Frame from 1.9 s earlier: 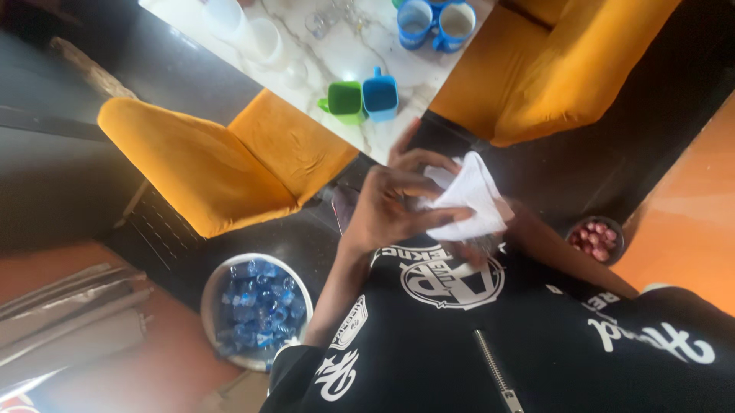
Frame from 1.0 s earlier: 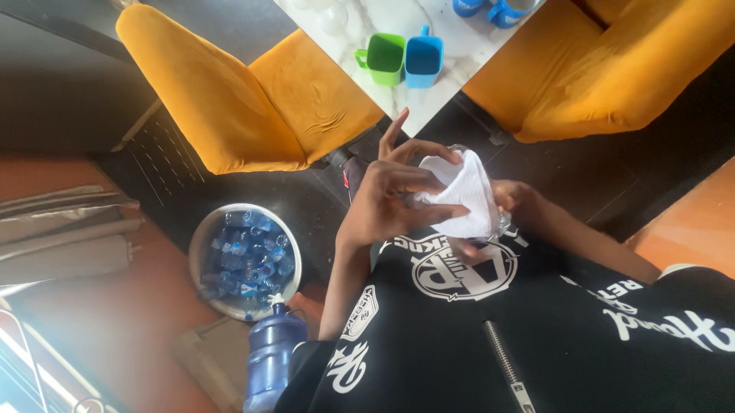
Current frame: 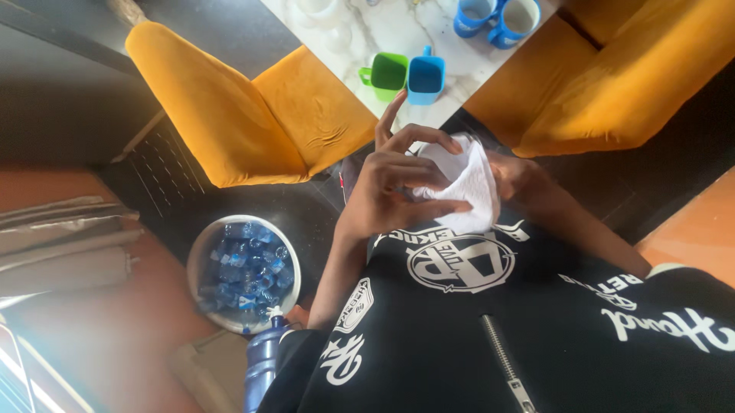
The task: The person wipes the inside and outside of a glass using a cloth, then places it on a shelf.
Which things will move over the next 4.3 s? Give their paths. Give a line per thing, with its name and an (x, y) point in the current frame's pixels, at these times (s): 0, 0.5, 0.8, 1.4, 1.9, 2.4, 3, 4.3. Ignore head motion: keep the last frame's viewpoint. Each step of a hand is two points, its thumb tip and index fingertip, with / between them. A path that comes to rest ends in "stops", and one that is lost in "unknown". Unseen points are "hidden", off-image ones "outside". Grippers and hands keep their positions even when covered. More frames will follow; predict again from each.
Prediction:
clear drinking glass: (480, 184) (488, 179) (495, 192) (492, 201) (492, 244) (467, 189) (477, 244) (476, 206)
white cloth: (463, 184) (475, 177) (483, 188) (485, 191) (485, 225) (457, 187) (462, 228) (462, 191)
left hand: (460, 209)/(442, 192) (473, 200)/(456, 187) (480, 208)/(467, 192) (486, 212)/(475, 195) (482, 245)/(472, 224) (464, 216)/(443, 200) (456, 259)/(444, 233) (466, 212)/(452, 198)
right hand: (484, 186)/(458, 157) (472, 201)/(456, 173) (459, 212)/(436, 173) (471, 209)/(447, 198) (470, 232)/(444, 225) (448, 209)/(456, 173) (482, 246)/(442, 212) (465, 216)/(449, 179)

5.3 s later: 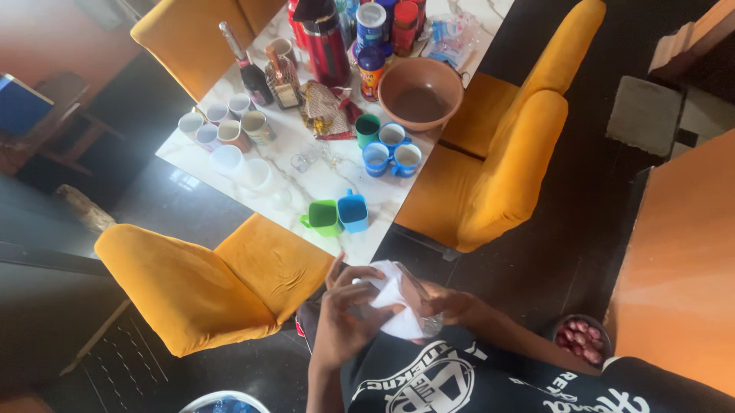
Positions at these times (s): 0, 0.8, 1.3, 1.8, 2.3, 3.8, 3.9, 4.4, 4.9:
clear drinking glass: (418, 307) (403, 306) (412, 314) (400, 303) (394, 306) (410, 307) (416, 315) (405, 304) (400, 302)
white cloth: (392, 298) (378, 301) (376, 310) (370, 304) (369, 303) (382, 301) (385, 307) (371, 303) (361, 297)
left hand: (401, 310)/(382, 300) (381, 303)/(367, 287) (379, 319)/(372, 302) (375, 309)/(365, 295) (376, 316)/(361, 308) (388, 305)/(382, 294) (388, 310)/(384, 298) (373, 307)/(368, 296) (358, 295)/(356, 286)
right hand: (425, 312)/(384, 299) (408, 306)/(380, 292) (423, 310)/(397, 330) (398, 322)/(372, 290) (393, 326)/(363, 302) (407, 307)/(385, 303) (417, 288)/(387, 307) (399, 272)/(382, 312) (398, 272)/(375, 312)

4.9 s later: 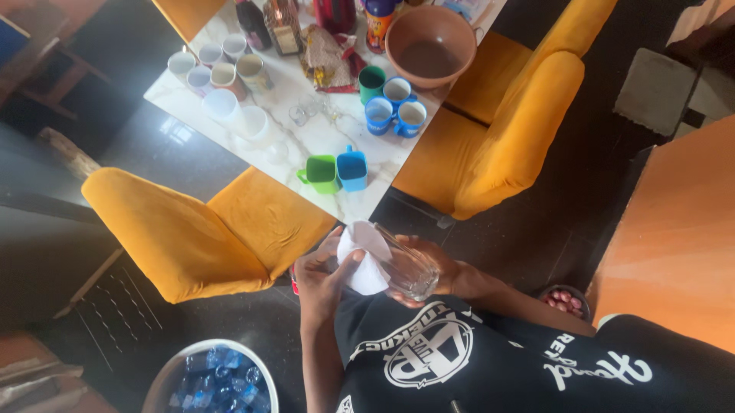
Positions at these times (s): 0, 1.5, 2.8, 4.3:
clear drinking glass: (403, 265) (424, 228) (429, 232) (400, 236)
white cloth: (364, 257) (368, 240) (367, 243) (377, 250)
left hand: (361, 255)/(360, 246) (345, 232)/(354, 219) (334, 237)/(347, 228) (358, 238)/(380, 247)
right hand: (403, 235)/(377, 274) (430, 229)/(407, 212) (436, 226)/(417, 216) (390, 246)/(401, 207)

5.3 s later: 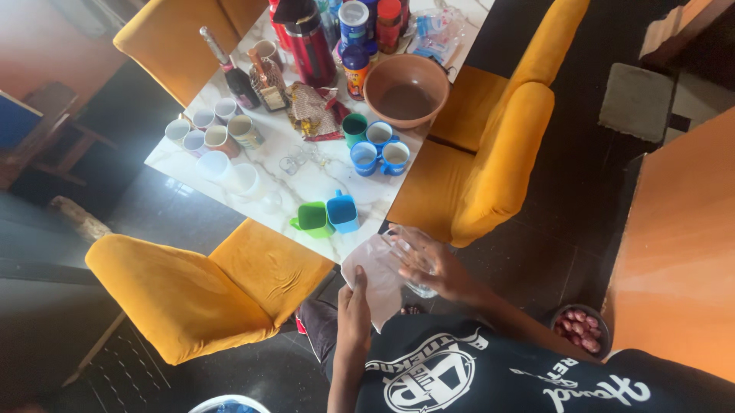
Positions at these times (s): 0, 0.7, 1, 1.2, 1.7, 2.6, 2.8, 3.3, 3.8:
clear drinking glass: (410, 264) (397, 262) (397, 267) (398, 256) (397, 268) (407, 288) (407, 283) (414, 290) (388, 262)
white cloth: (374, 276) (368, 274) (367, 270) (369, 278) (359, 243) (381, 261) (383, 262) (382, 266) (353, 238)
left hand: (358, 271)/(379, 274) (351, 265)/(366, 258) (347, 268)/(364, 260) (352, 267)/(372, 266) (375, 265)/(368, 249) (392, 268)/(376, 260) (395, 272)/(379, 275) (395, 282)/(381, 281) (375, 273)/(363, 247)
right hand: (403, 274)/(396, 231) (384, 277)/(385, 226) (391, 277)/(383, 231) (390, 265)/(388, 231) (392, 276)/(384, 235) (413, 276)/(403, 255) (405, 300)/(388, 255) (416, 291)/(391, 254) (385, 298)/(377, 234)

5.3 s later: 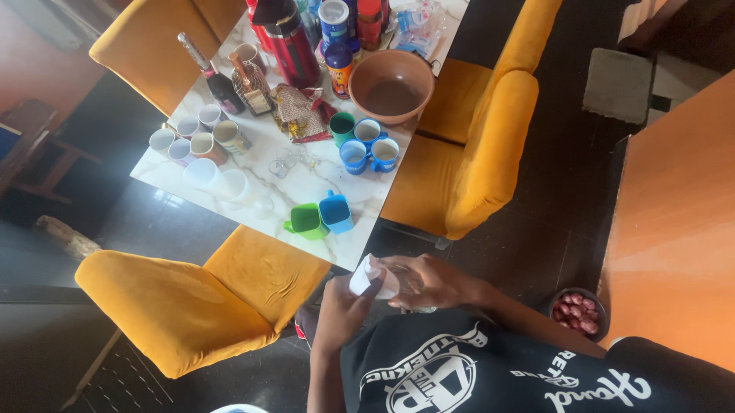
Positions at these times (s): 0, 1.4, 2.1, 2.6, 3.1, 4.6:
clear drinking glass: (404, 287) (404, 298) (411, 292) (399, 286) (413, 301) (360, 287)
white cloth: (371, 278) (369, 282) (377, 287) (372, 286) (374, 297) (339, 288)
left hand: (378, 278)/(375, 290) (378, 280)/(377, 290) (389, 289)/(388, 299) (390, 283)/(384, 295) (392, 307)/(386, 295) (316, 288)/(329, 271)
right hand: (394, 304)/(382, 263) (396, 299)/(378, 272) (414, 309)/(384, 284) (396, 311)/(380, 260) (425, 288)/(393, 309) (355, 309)/(345, 250)

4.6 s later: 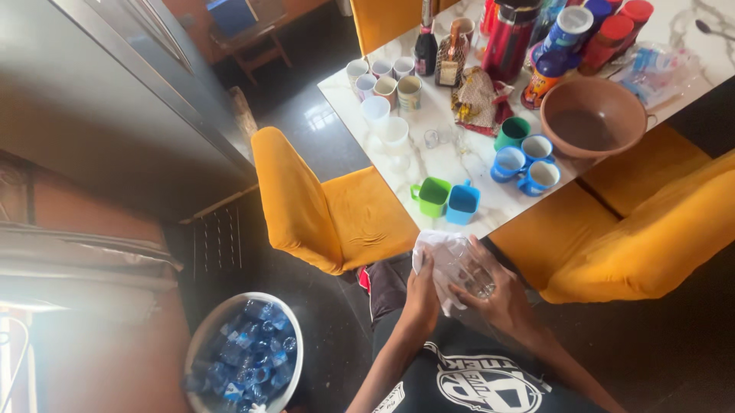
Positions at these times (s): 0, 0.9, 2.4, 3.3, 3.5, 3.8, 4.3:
clear drinking glass: (469, 273) (466, 260) (414, 294) (451, 305) (463, 346) (461, 366) outside
white cloth: (442, 264) (439, 266) (389, 278) (406, 301) (414, 306) (428, 342) (476, 390)
left hand: (426, 251)/(440, 246) (414, 248)/(435, 245) (368, 275)/(380, 267) (390, 276)/(406, 281) (405, 283)/(418, 292) (435, 319)/(445, 338) (483, 352)/(493, 373)
right hand: (452, 288)/(474, 234) (454, 277)/(472, 233) (419, 292)/(414, 276) (434, 314)/(461, 298) (441, 347)/(479, 334) (429, 350)/(482, 359) outside

